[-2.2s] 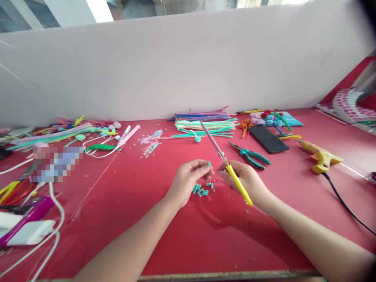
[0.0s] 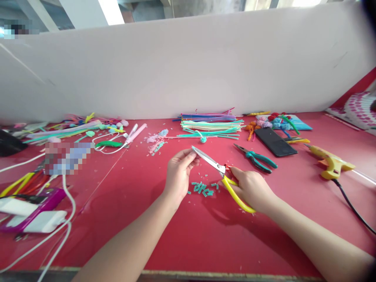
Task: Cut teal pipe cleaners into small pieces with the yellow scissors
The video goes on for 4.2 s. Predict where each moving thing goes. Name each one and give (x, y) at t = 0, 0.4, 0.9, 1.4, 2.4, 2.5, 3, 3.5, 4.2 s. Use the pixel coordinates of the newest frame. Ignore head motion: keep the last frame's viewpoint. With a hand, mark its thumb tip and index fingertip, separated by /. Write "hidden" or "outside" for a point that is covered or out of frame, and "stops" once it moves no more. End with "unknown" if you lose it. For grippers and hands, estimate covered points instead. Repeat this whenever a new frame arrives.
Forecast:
yellow-handled scissors: (223, 170) (222, 172) (228, 165) (239, 162) (226, 170) stops
small teal pipe cleaner piece: (193, 149) (194, 148) (202, 154) (224, 176) (199, 152) (197, 150) (196, 152) (194, 149) (194, 147)
left hand: (194, 156)/(196, 152) (194, 155)/(195, 151) (201, 158)/(203, 156) (224, 176)/(228, 183) (200, 157)/(201, 155) (198, 156)/(199, 153) (200, 158)/(202, 158) (195, 155)/(198, 153) (195, 155)/(197, 152)
right hand: (226, 182)/(234, 182) (224, 183)/(234, 186) (226, 179)/(235, 186) (230, 175)/(228, 178) (226, 183)/(235, 185) stops

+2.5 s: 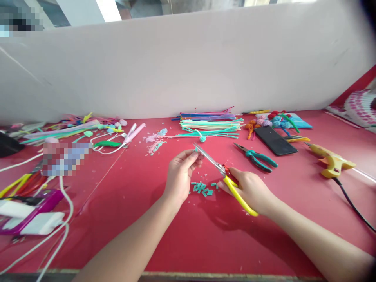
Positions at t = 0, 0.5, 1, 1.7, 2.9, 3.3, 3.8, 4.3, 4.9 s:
yellow-handled scissors: (223, 171) (222, 169) (222, 171) (223, 171) (233, 157) (232, 158) (227, 167) (228, 172) (225, 168)
small teal pipe cleaner piece: (196, 150) (195, 152) (193, 148) (193, 147) (229, 170) (229, 170) hidden hidden hidden
small teal pipe cleaner piece: hidden hidden hidden hidden (214, 184) (214, 184) (220, 178) (223, 180) (198, 151)
left hand: (197, 156)/(198, 153) (199, 158)/(201, 157) (194, 155)/(197, 152) (194, 155)/(196, 152) (207, 166)/(208, 170) (211, 180)/(212, 179) (216, 180)/(217, 182) (221, 184)/(223, 185) (198, 157)/(199, 155)
right hand: (224, 184)/(234, 185) (225, 182)/(234, 180) (226, 182)/(234, 182) (224, 184)/(234, 184) (238, 168)/(243, 173) (236, 168)/(242, 172) (228, 179)/(232, 183) (229, 181)/(229, 185) (226, 181)/(234, 180)

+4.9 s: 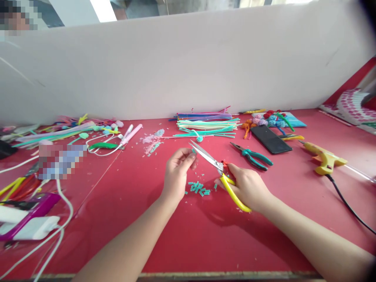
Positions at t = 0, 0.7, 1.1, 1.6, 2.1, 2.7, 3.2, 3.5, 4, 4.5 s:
yellow-handled scissors: (221, 168) (219, 170) (219, 170) (219, 169) (231, 161) (227, 165) (219, 169) stops
small teal pipe cleaner piece: (194, 151) (189, 149) (189, 148) (188, 148) (218, 172) (217, 170) (191, 150) stops
left hand: (194, 157)/(195, 155) (192, 156)/(193, 154) (192, 155)/(193, 153) (191, 155)/(193, 152) (216, 172)/(220, 178) (217, 173)/(217, 176) (191, 156)/(192, 153) stops

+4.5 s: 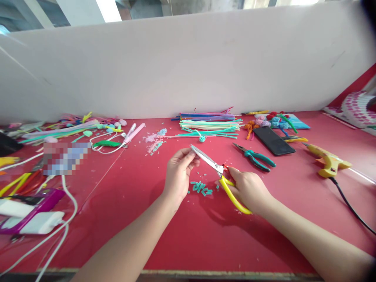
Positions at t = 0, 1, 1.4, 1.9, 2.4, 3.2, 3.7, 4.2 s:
yellow-handled scissors: (220, 171) (236, 159) (233, 164) (232, 161) (223, 167) (221, 170) (221, 170) (234, 161)
small teal pipe cleaner piece: (192, 148) (223, 174) (224, 177) (224, 177) (199, 153) (192, 149) (194, 150) (217, 169)
left hand: (194, 155)/(195, 153) (224, 176)/(225, 182) (224, 177)/(225, 184) (226, 180)/(225, 185) (199, 158)/(200, 157) (194, 155)/(196, 153) (195, 156)/(197, 154) (218, 173)/(217, 176)
right hand: (223, 182)/(232, 182) (229, 175)/(228, 176) (229, 177)/(228, 180) (229, 176)/(228, 179) (224, 181)/(233, 180) (224, 182)/(232, 182) (223, 181)/(233, 184) (228, 175)/(228, 176)

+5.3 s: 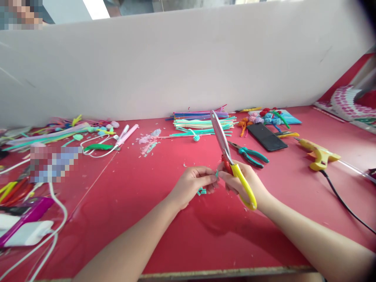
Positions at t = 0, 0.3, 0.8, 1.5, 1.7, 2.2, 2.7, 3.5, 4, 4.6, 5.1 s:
yellow-handled scissors: (230, 161) (227, 163) (227, 161) (226, 162) (227, 164) (226, 164) (218, 168) (216, 169) (216, 169) (217, 169) (231, 157)
small teal pipe cleaner piece: (217, 174) (216, 176) (213, 173) (214, 172) (215, 173) (217, 178) (189, 152) (184, 150) (184, 149) (186, 152) (217, 175)
left hand: (217, 177)/(218, 184) (217, 179)/(217, 183) (215, 176)/(213, 180) (214, 176)/(212, 180) (214, 176)/(212, 181) (219, 181)/(216, 184) (191, 158)/(191, 157) (186, 157)/(186, 156) (186, 157)/(187, 155) (188, 157)/(188, 155) (217, 177)/(220, 183)
right hand: (222, 174)/(221, 176) (221, 175)/(221, 179) (221, 175)/(221, 177) (220, 175)/(221, 177) (221, 175)/(222, 178) (222, 176)/(222, 179) (218, 182)/(227, 180) (218, 181)/(228, 181) (218, 181)/(228, 182) (217, 180)/(228, 183) (223, 172)/(222, 178)

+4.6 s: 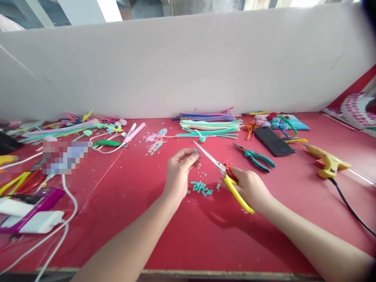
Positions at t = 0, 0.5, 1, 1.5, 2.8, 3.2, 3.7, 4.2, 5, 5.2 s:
yellow-handled scissors: (224, 170) (240, 159) (241, 159) (242, 158) (232, 159) (239, 153) (236, 163) (227, 166) (235, 161) (229, 167)
small teal pipe cleaner piece: (196, 151) (225, 175) (226, 177) (224, 176) hidden hidden hidden hidden hidden hidden
small teal pipe cleaner piece: hidden hidden (219, 186) (219, 186) (219, 186) (219, 186) (220, 185) (223, 177) (216, 176) (224, 177)
left hand: (197, 156)/(197, 154) (225, 177)/(228, 184) (216, 170)/(216, 178) (226, 179)/(226, 184) (224, 181)/(223, 187) (208, 170)/(206, 171) (218, 183)/(215, 183) (221, 179)/(220, 181) (213, 175)/(212, 180) (220, 178)/(220, 179)
right hand: (224, 181)/(235, 185) (231, 173)/(230, 179) (233, 175)/(233, 180) (233, 172)/(234, 177) (232, 173)/(233, 173) (235, 162)/(245, 170) (232, 176)/(233, 178) (229, 177)/(231, 181) (231, 173)/(232, 177) (229, 179)/(233, 181)

